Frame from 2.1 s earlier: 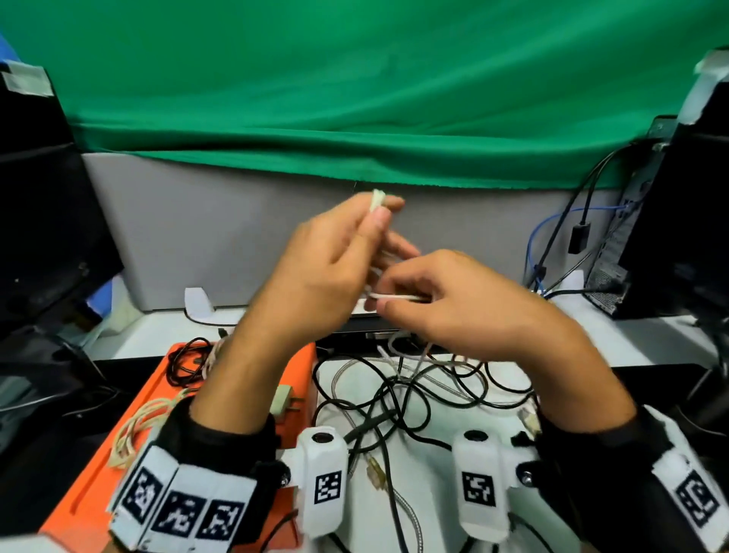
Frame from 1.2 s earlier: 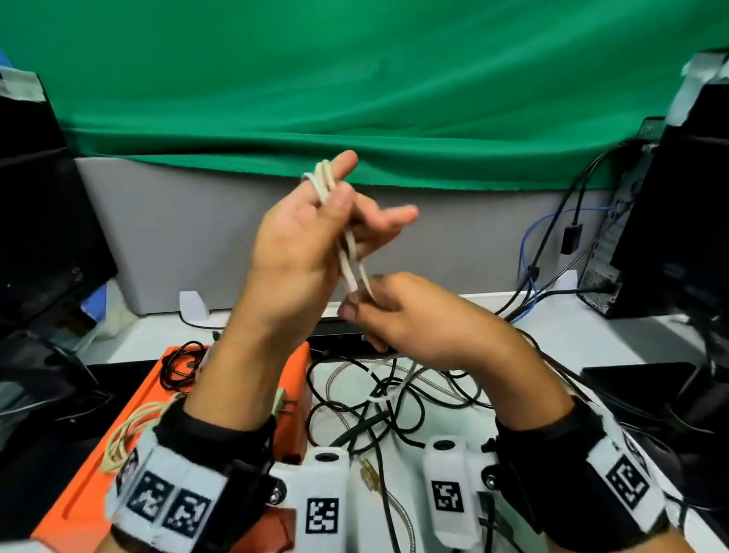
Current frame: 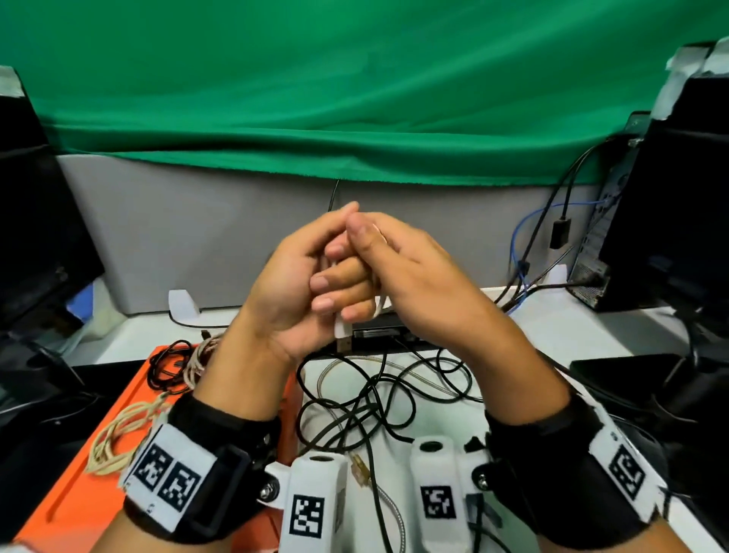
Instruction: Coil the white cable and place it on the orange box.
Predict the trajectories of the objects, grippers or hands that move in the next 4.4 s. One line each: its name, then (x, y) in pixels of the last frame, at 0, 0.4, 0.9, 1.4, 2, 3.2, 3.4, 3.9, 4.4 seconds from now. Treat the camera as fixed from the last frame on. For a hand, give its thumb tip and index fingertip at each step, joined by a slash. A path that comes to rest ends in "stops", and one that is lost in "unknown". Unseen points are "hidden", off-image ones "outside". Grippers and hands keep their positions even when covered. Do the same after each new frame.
white USB cable: (370, 274) (360, 286) (360, 230) (326, 223) (362, 259) (365, 255) (371, 249) (340, 258) (379, 248)
left hand: (360, 208)/(328, 256) (354, 200)/(362, 248) (319, 184)/(334, 205) (317, 174)/(336, 199) (346, 192)/(354, 237) (385, 220)/(369, 229) (378, 244)/(359, 213) (352, 239)/(346, 245) (354, 263)/(375, 245)
right hand: (349, 219)/(332, 240) (366, 209)/(365, 253) (382, 196)/(383, 240) (341, 296)/(366, 318) (356, 210)/(349, 237) (381, 195)/(362, 237) (387, 190)/(369, 230) (351, 216)/(358, 254) (399, 186)/(396, 242)

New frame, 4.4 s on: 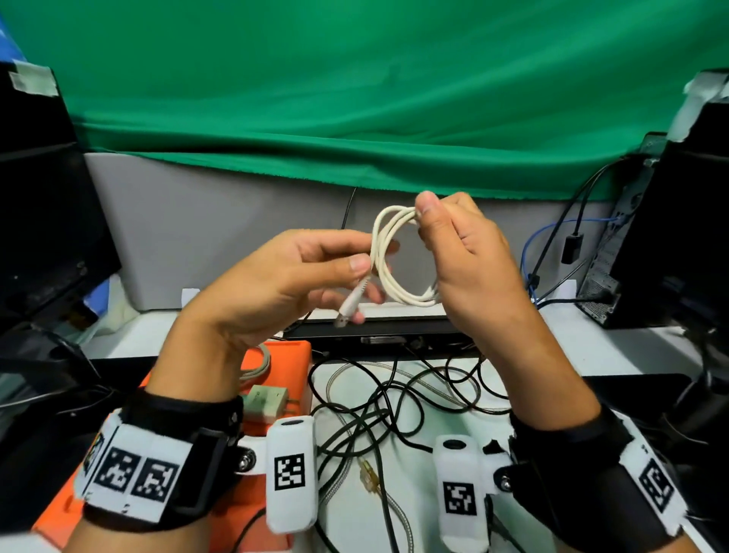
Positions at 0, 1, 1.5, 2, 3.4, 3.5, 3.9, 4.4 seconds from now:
white USB cable: (401, 257) (409, 255) (381, 268) (406, 264) (389, 250) (385, 255) (369, 261) (371, 255)
left hand: (377, 270)/(396, 254) (413, 242)/(407, 240) (394, 261)/(392, 262) (379, 237)/(394, 251) (365, 186)/(373, 222) (360, 191)/(370, 215) (360, 207)/(367, 226) (360, 198)/(353, 221)
right hand: (423, 198)/(417, 252) (421, 200)/(409, 252) (394, 220)/(393, 266) (418, 209)/(424, 262) (398, 217)/(385, 214) (399, 223)/(384, 217) (394, 232)/(378, 222) (359, 271)/(348, 242)

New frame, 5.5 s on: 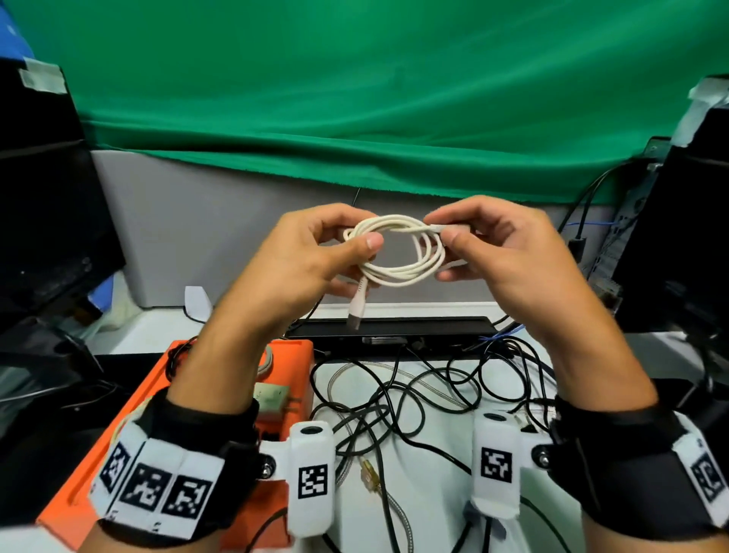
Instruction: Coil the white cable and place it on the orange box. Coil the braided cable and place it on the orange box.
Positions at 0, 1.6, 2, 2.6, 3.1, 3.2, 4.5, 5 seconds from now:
white USB cable: (394, 251) (278, 334) (203, 450) (203, 451) hidden hidden hidden hidden
braided rose-gold cable with flower plugs: (360, 458) (360, 458) (360, 458) (360, 458) (433, 387) (440, 391) (404, 239) (466, 224)
black cable with purple label: (376, 413) (376, 413) (376, 413) (376, 413) (389, 427) (390, 428) (403, 444) (403, 444)
right hand: (444, 235)/(427, 226) (281, 299)/(281, 319) (191, 409)/(214, 411) (439, 317)/(442, 323) (459, 390)/(466, 390) (464, 377)/(470, 375) (406, 253)/(395, 270) (505, 246)/(520, 267)

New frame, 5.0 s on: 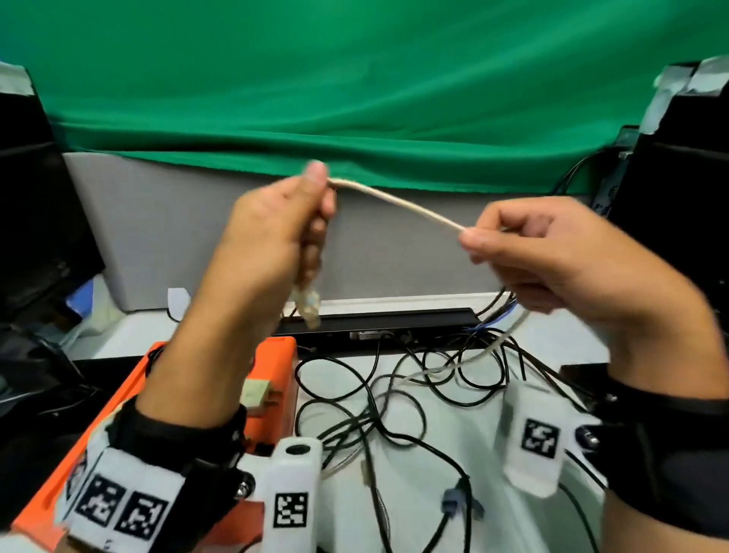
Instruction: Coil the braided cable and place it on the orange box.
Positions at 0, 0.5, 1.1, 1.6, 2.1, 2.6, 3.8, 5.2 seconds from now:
braided rose-gold cable with flower plugs: (427, 213) (430, 119) (336, 193) (392, 240) (379, 256) (318, 211) (361, 235) (341, 242)
left hand: (321, 170)/(328, 217) (285, 197)/(315, 206) (255, 155)/(284, 165) (367, 224)/(385, 272) (345, 187)/(369, 229) (277, 155)/(323, 141) (335, 191)/(352, 199) (318, 164)/(310, 219)
right hand: (466, 234)/(484, 254) (489, 177)/(487, 178) (373, 254)/(351, 248) (425, 225)/(433, 228) (392, 199)/(379, 222) (367, 271)/(354, 255) (407, 200)/(403, 220) (376, 188)/(365, 235)

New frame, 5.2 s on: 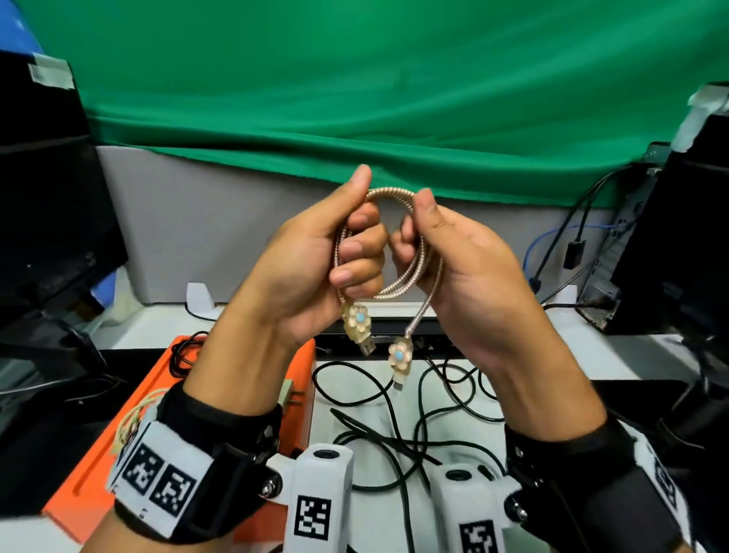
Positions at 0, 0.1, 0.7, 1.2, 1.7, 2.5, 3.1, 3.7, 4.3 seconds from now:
braided rose-gold cable with flower plugs: (390, 249) (392, 249) (405, 255) (418, 240) (409, 236) (437, 248) (407, 257) (416, 246) (407, 228)
left hand: (363, 170)/(355, 224) (370, 175)/(362, 224) (380, 181)/(387, 227) (385, 203)/(398, 246) (406, 220)/(392, 213) (389, 210)/(374, 282) (391, 231)/(400, 236) (398, 223)/(416, 220) (381, 200)/(391, 185)
right hand: (421, 196)/(407, 242) (429, 192)/(411, 235) (445, 186)/(422, 230) (457, 182)/(439, 226) (435, 197)/(409, 242) (468, 188)/(462, 240) (428, 241)/(413, 255) (471, 198)/(459, 193) (407, 264)/(415, 245)

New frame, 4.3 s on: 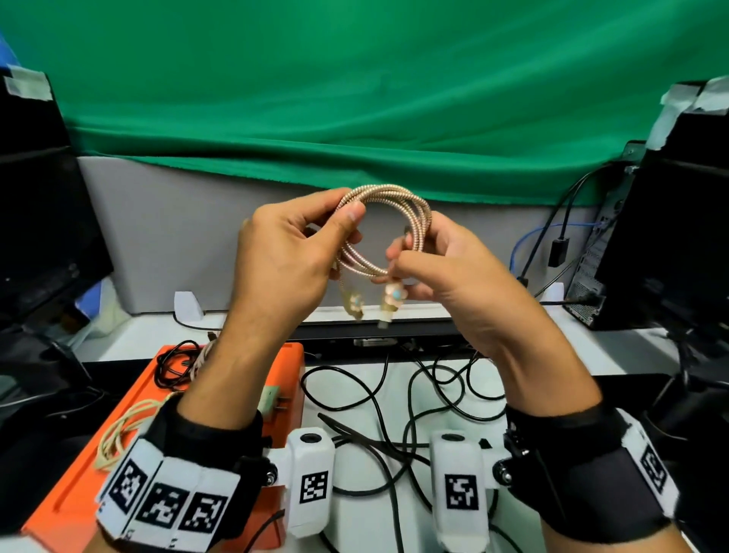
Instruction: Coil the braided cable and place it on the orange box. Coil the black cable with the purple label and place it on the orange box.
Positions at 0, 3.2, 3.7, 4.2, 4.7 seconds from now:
braided rose-gold cable with flower plugs: (383, 233) (219, 363) stops
black cable with purple label: (387, 447) (442, 483) (416, 446) (413, 447) (397, 402)
left hand: (358, 205)/(367, 190) (487, 474)/(469, 447) (447, 392)/(428, 354) (437, 385)/(428, 361) (346, 229)/(358, 245)
right hand: (387, 267)/(395, 248) (461, 382)/(454, 376) (432, 296)/(437, 302) (515, 429)/(527, 434) (424, 280)/(435, 276)

